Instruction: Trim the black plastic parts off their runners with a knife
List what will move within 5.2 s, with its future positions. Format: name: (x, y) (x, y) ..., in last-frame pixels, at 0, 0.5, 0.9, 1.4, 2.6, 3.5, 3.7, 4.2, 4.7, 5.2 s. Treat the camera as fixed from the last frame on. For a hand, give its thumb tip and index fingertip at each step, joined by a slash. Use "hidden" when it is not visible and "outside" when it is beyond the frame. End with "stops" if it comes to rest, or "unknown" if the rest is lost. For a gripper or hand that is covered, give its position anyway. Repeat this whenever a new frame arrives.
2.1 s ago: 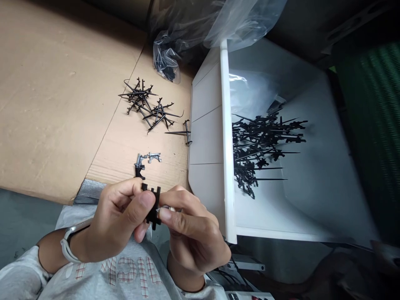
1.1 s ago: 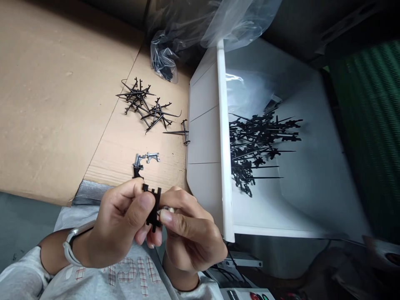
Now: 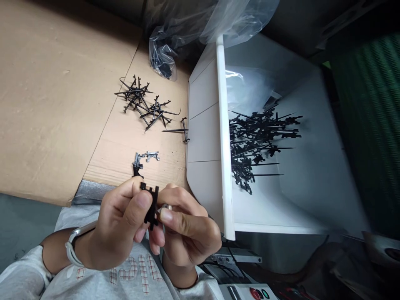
small utility knife: (164, 208) (161, 210) (162, 210) (162, 210) (175, 194) (176, 187) (175, 200) (171, 215) (168, 213) (165, 212)
left hand: (158, 184)/(133, 218) (152, 188)/(137, 221) (154, 186)/(134, 220) (151, 191)/(134, 224) (157, 183)/(142, 216) (156, 178)/(137, 216) (156, 173)/(141, 212) (166, 173)/(140, 209) (166, 172)/(140, 208) (160, 174)/(142, 207)
right hand: (168, 210)/(159, 213) (167, 214)/(153, 215) (165, 212)/(163, 218) (164, 214)/(154, 219) (169, 218)/(186, 197) (173, 192)/(176, 187) (178, 202)/(180, 201) (171, 204)/(169, 204) (166, 200)/(162, 200) (163, 207)/(163, 202)

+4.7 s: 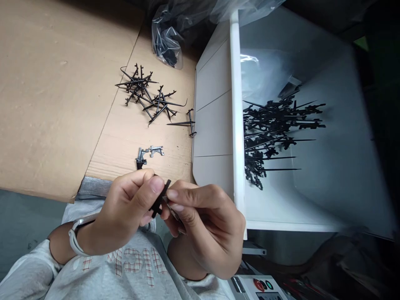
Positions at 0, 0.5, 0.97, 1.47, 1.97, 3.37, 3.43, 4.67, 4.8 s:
small utility knife: (176, 214) (171, 212) (172, 217) (171, 217) (169, 215) (164, 208) (165, 209) (157, 206) (157, 206)
black plastic clip part: (160, 198) (159, 200) (162, 208) (160, 205) (159, 204) (157, 203) (157, 203) (153, 198) (153, 199)
left hand: (172, 169)/(144, 206) (166, 171)/(146, 206) (170, 176)/(144, 212) (170, 176)/(147, 209) (168, 176)/(141, 210) (173, 172)/(143, 210) (174, 173)/(143, 210) (165, 174)/(143, 205) (165, 173)/(146, 202)
right hand: (172, 200)/(168, 200) (169, 206)/(169, 202) (172, 213)/(172, 213) (170, 210)/(165, 210) (165, 208)/(155, 208) (162, 209)/(168, 200) (160, 209)/(165, 205) (164, 214)/(148, 211) (162, 213)/(147, 211)

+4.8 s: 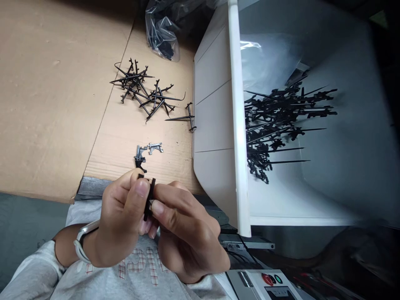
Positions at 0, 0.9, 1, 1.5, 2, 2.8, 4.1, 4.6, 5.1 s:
small utility knife: (152, 205) (152, 207) (153, 208) (165, 203) (171, 195) (187, 201) (164, 199) (162, 201) (161, 203)
black plastic clip part: (149, 197) (148, 200) (148, 200) (144, 200) (94, 147) (81, 147) (81, 152) stops
black plastic clip part: (139, 163) (139, 163) (139, 163) (139, 163) (139, 163) (139, 163) (164, 192) (158, 189) (157, 191)
left hand: (160, 171)/(143, 201) (175, 170)/(129, 204) (172, 170)/(131, 206) (150, 172)/(135, 209) (97, 149)/(93, 167) (87, 138)/(81, 149) (153, 188)/(169, 176) (140, 186)/(155, 195) (147, 195)/(152, 200)
right hand: (159, 212)/(142, 211) (161, 211)/(144, 207) (159, 213)/(144, 208) (151, 210)/(170, 193) (170, 170)/(175, 171) (179, 177)/(183, 176) (162, 203)/(164, 203) (165, 204)/(156, 205) (170, 207)/(157, 208)

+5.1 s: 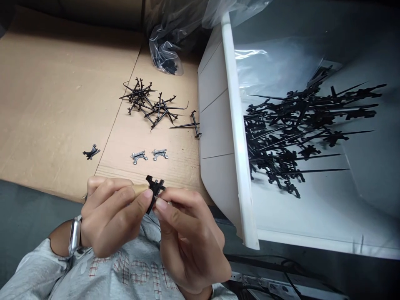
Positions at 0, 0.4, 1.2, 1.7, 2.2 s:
small utility knife: (156, 201) (155, 200) (156, 200) (158, 199) (175, 207)
left hand: (145, 194)/(149, 199) (147, 194)/(156, 199) (144, 188)/(150, 207) (142, 190)/(149, 203) (145, 189)/(156, 196)
right hand: (166, 207)/(149, 202) (166, 206)/(147, 200) (159, 210)/(147, 207) (163, 207)/(151, 204) (178, 205)/(171, 204)

